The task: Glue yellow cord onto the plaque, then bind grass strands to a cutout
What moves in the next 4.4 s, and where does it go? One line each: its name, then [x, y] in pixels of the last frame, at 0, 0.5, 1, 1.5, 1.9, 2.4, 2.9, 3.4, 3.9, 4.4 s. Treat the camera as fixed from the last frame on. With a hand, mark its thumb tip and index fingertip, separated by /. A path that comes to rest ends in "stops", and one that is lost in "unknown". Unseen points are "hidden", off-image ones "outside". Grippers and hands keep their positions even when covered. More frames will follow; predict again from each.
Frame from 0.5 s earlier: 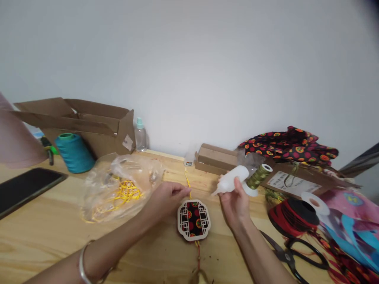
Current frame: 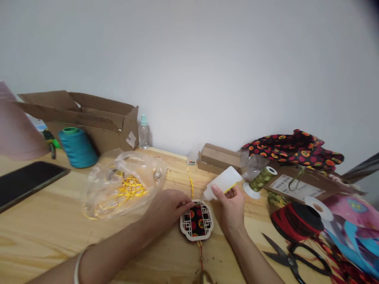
white plastic glue bottle: [224, 182] [229, 184] [233, 183] [233, 182] [233, 182] [233, 182] [233, 182] [233, 182] [233, 182] [229, 183]
left hand: [194, 203]/[189, 212] [195, 201]/[190, 210] [202, 201]/[202, 207] [192, 212]/[192, 205] [198, 215]/[198, 207] [204, 215]/[202, 207] [201, 216]/[200, 206] [202, 219]/[202, 207] [167, 197]/[175, 183] [176, 192]/[182, 191]
right hand: [214, 185]/[221, 183] [230, 181]/[227, 181] [235, 179]/[231, 176] [235, 180]/[231, 178] [234, 179]/[230, 179] [235, 179]/[231, 179] [235, 179]/[231, 179] [235, 179]/[231, 179] [236, 179]/[232, 178] [230, 181]/[227, 178]

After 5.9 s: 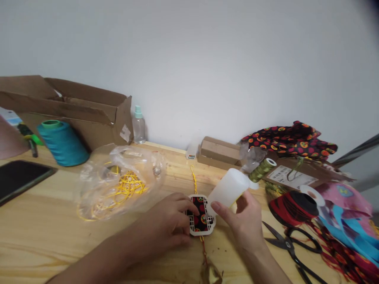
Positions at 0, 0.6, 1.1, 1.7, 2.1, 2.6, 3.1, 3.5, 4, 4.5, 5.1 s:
white plastic glue bottle: [228, 190] [225, 192] [224, 192] [226, 189] [242, 182] stops
left hand: [194, 242]/[193, 246] [195, 245]/[189, 251] [196, 245]/[191, 251] [193, 247]/[187, 249] [203, 232]/[199, 235] [207, 206]/[210, 210] [194, 242]/[202, 217] [200, 241]/[207, 216] [196, 244]/[211, 221] [196, 243]/[209, 218] [194, 249]/[199, 219]
right hand: [213, 204]/[222, 192] [211, 203]/[218, 191] [209, 205]/[217, 193] [214, 199]/[221, 190] [245, 179]/[241, 177] [245, 179]/[240, 177] [245, 179]/[241, 177] stops

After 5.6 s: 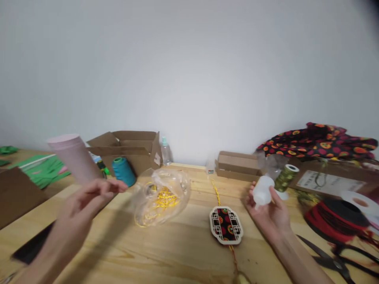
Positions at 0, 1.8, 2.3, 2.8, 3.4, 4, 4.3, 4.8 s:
white plastic glue bottle: [263, 191] [261, 189] [260, 190] [248, 192] [240, 194] stops
right hand: [268, 187]/[258, 182] [265, 185]/[258, 182] [263, 184]/[257, 184] [239, 195]/[243, 191] [227, 202]/[235, 196] stops

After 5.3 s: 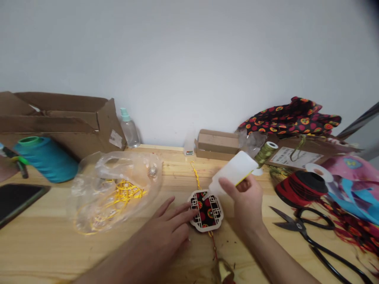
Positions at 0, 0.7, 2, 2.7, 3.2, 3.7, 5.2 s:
left hand: [186, 236]/[184, 240] [200, 199]/[203, 202] [197, 208]/[208, 198] [192, 213]/[202, 201] [193, 213]/[202, 205] [193, 212]/[202, 204] [126, 165]/[124, 174]
right hand: [221, 178]/[228, 173] [234, 168]/[234, 168] stops

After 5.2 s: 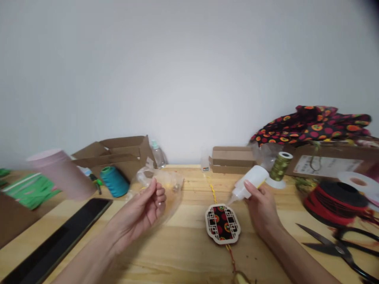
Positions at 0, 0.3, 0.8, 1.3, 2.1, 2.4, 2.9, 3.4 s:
white plastic glue bottle: [249, 182] [250, 184] [250, 184] [252, 185] [249, 186] [246, 186] [259, 181] [255, 187]
clear plastic bag of yellow cords: [162, 188] [162, 188] [162, 188] [155, 203] [155, 195] stops
left hand: [159, 182]/[158, 188] [142, 188]/[141, 193] [153, 197]/[148, 207] [150, 183]/[150, 184] unknown
right hand: [246, 181]/[246, 182] [245, 182]/[245, 182] [246, 183]/[246, 183] [248, 183]/[247, 182] [247, 184]/[246, 183] [244, 184]/[242, 185] [261, 178]/[255, 176] [263, 180]/[247, 176]

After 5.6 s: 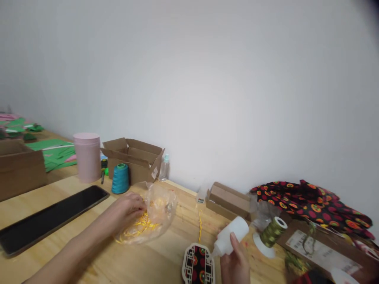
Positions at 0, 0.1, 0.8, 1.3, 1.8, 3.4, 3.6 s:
white plastic glue bottle: [231, 236] [231, 236] [232, 238] [230, 237] [230, 237] [242, 236] [241, 238]
right hand: [232, 234]/[227, 231] [231, 234]/[227, 232] [233, 235]/[229, 232] [231, 235]/[228, 233] [230, 234]/[227, 233] [248, 233]/[237, 227] [247, 232]/[237, 228]

